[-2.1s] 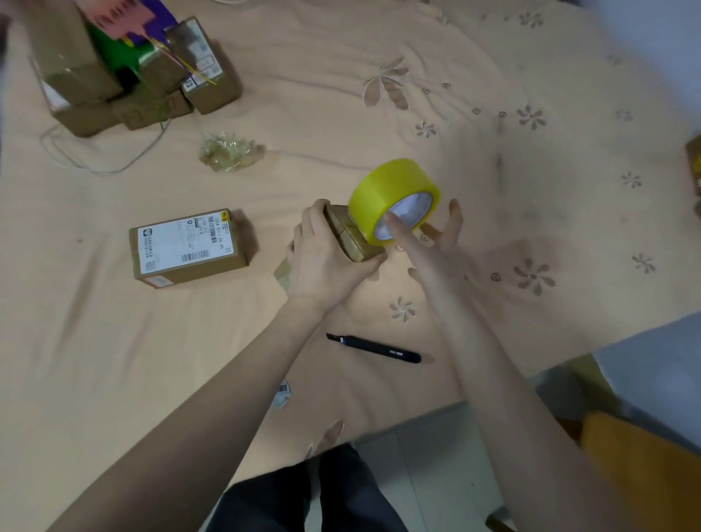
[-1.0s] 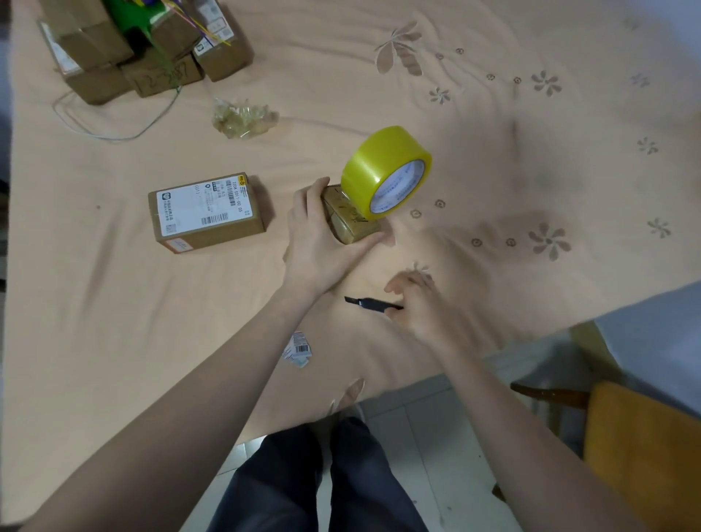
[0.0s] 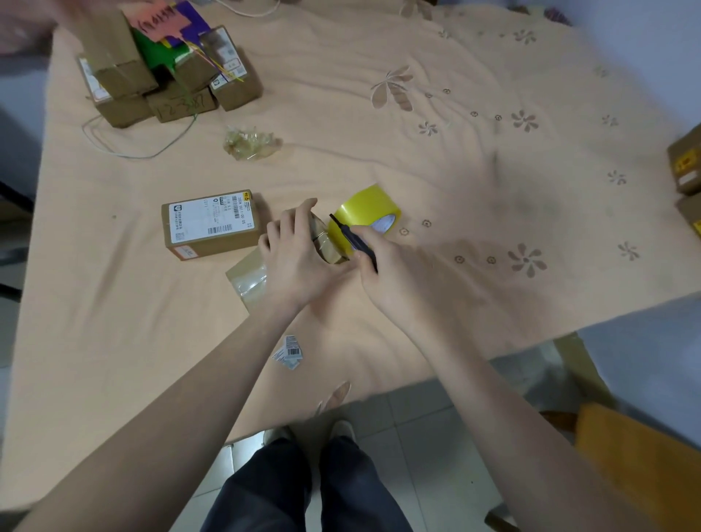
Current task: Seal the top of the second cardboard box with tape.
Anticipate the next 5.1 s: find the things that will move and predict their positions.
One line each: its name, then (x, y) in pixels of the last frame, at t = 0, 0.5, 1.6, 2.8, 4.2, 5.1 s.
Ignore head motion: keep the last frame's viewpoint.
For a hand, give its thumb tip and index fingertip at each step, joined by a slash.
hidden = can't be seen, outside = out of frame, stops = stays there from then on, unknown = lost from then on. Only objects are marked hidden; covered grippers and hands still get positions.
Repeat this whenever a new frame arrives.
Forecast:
black utility knife: (357, 242) (349, 247) (369, 242) (361, 247) (370, 254) (362, 292)
closed cardboard box with shipping label: (285, 260) (283, 263) (312, 234) (320, 265) (292, 256) (296, 289)
left hand: (359, 253)/(313, 200) (352, 256)/(317, 207) (348, 250)/(288, 193) (318, 254)/(304, 240) (326, 293)/(291, 252) (258, 266)/(237, 255)
right hand: (360, 246)/(349, 225) (355, 247)/(341, 231) (317, 244)/(350, 248) (324, 261)/(347, 255) (342, 278)/(350, 247) (375, 305)/(380, 279)

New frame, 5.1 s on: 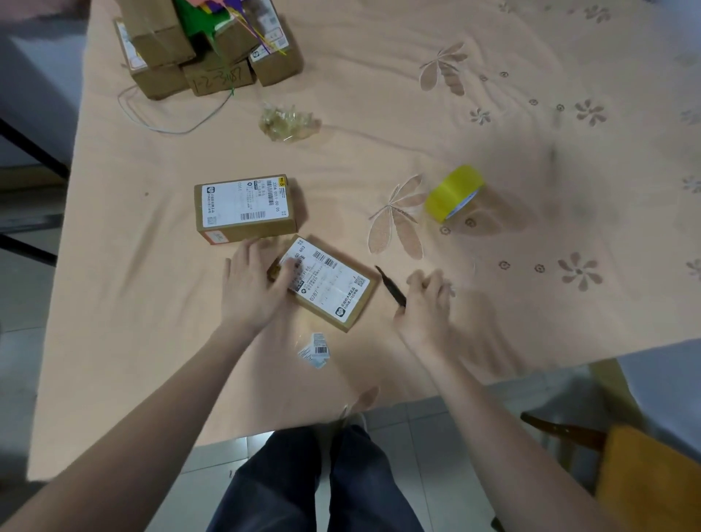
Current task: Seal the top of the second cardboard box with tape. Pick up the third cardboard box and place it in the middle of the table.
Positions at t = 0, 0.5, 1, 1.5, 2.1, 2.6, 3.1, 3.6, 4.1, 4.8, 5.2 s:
black utility knife: (395, 292) hidden hidden hidden (409, 310) stops
closed cardboard box with shipping label: (325, 282) (323, 237) (242, 177) (256, 189) (231, 193) stops
left hand: (291, 258)/(269, 244) (291, 248)/(273, 232) (194, 191)/(155, 158) (191, 202)/(193, 174) (312, 133)/(293, 91) outside outside outside outside outside outside
right hand: (410, 308)/(417, 280) (353, 252)/(366, 232) (266, 193)/(273, 158) (278, 202)/(277, 166) (429, 151)/(457, 114) outside outside outside outside outside outside

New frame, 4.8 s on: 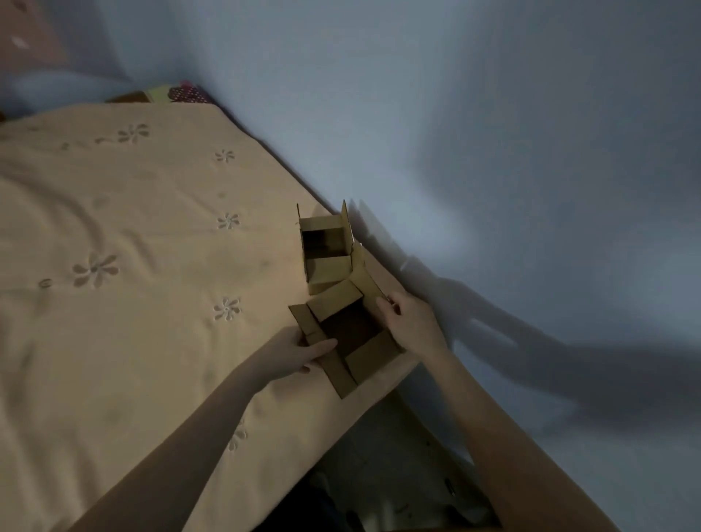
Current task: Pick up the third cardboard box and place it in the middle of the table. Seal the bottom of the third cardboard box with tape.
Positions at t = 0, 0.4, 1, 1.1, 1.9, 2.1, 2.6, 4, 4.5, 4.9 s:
open cardboard box with flaps: (350, 327) (303, 322) outside outside outside outside outside hidden hidden hidden
left hand: (335, 337)/(330, 338) (243, 314)/(257, 309) outside outside outside outside outside unknown
right hand: (376, 298)/(379, 314) (346, 287)/(335, 288) outside outside outside outside outside unknown

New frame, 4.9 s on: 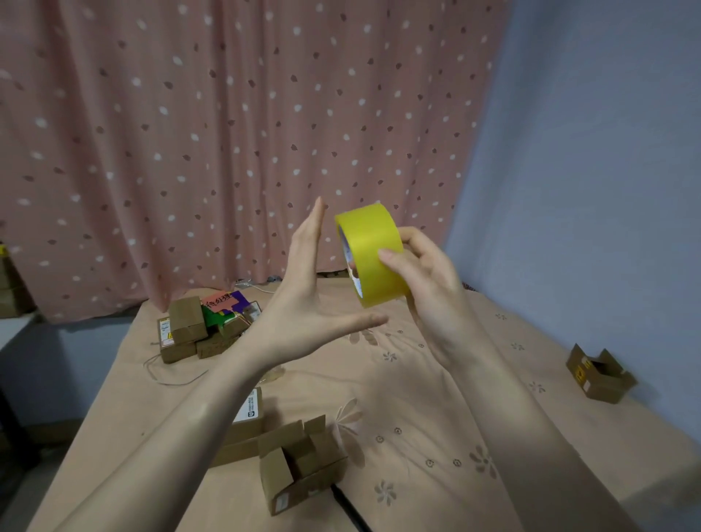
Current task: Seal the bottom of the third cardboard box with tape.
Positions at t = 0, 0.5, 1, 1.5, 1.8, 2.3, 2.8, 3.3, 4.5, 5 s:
yellow tape roll: (372, 253) (361, 251) (360, 249) (366, 248) (363, 251) (371, 245) (381, 246) (397, 248) (436, 231) (437, 233)
left hand: (386, 316)/(324, 201) (376, 308)/(334, 202) (368, 279)/(319, 187) (374, 298)/(336, 201) (372, 297)/(334, 201) (372, 282)/(356, 221) (376, 279)/(349, 214) (395, 280)/(372, 231) (437, 268)/(404, 201) (436, 268)/(413, 216)
right hand: (378, 250)/(370, 248) (369, 255)/(353, 246) (360, 258)/(353, 248) (364, 237)/(350, 237) (360, 240)/(345, 236) (364, 241)/(351, 230) (371, 236)/(365, 226) (387, 237)/(382, 227) (434, 229)/(425, 211) (432, 224)/(430, 210)

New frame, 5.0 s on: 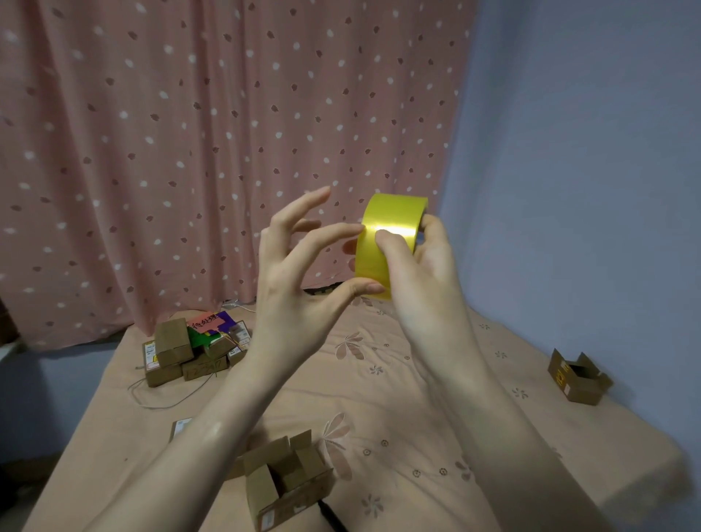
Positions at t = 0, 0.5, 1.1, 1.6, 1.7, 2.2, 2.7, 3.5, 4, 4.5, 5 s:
left hand: (383, 272)/(361, 229) (382, 280)/(375, 280) (387, 284)/(358, 201) (383, 283)/(359, 206) (383, 283)/(359, 207) (378, 280)/(354, 203) (378, 280)/(356, 204) (381, 284)/(359, 205) (380, 275)/(360, 212) (348, 236)/(347, 236) (327, 223)/(339, 237)
right hand: (380, 235)/(380, 224) (378, 234)/(388, 224) (364, 234)/(379, 226) (366, 241)/(372, 228) (366, 235)/(372, 227) (361, 231)/(369, 223) (354, 230)/(365, 221) (355, 236)/(369, 222) (369, 253)/(364, 220) (352, 259)/(373, 229) (352, 270)/(376, 219)

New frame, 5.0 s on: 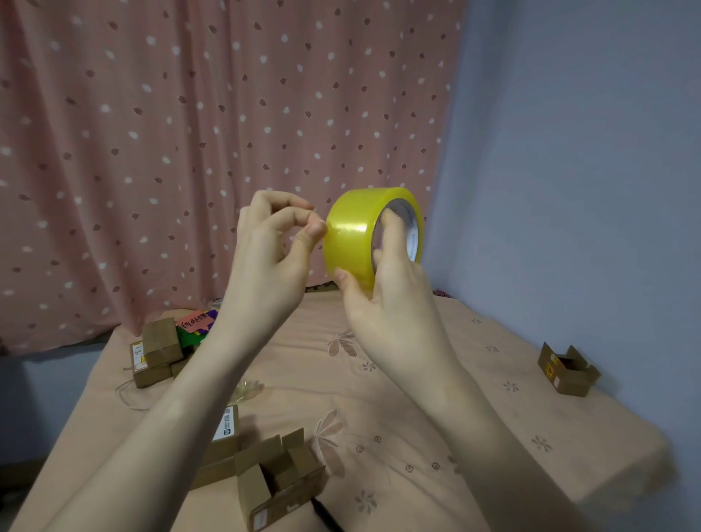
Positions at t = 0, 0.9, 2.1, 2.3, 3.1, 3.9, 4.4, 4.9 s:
yellow tape roll: (373, 238) (351, 244) (313, 335) (320, 370) outside outside outside outside
left hand: (315, 219)/(326, 234) (300, 227)/(304, 235) (277, 303)/(281, 307) (278, 303)/(279, 310) (265, 470)/(274, 465) (266, 486)/(266, 485) (271, 495)/(271, 481) (258, 494)/(265, 484)
right hand: (341, 267)/(365, 214) (317, 263)/(344, 215) (290, 339)/(309, 338) (300, 338)/(313, 359) (284, 505)/(295, 470) (277, 518)/(294, 497) (275, 520)/(279, 510) (278, 523)/(281, 506)

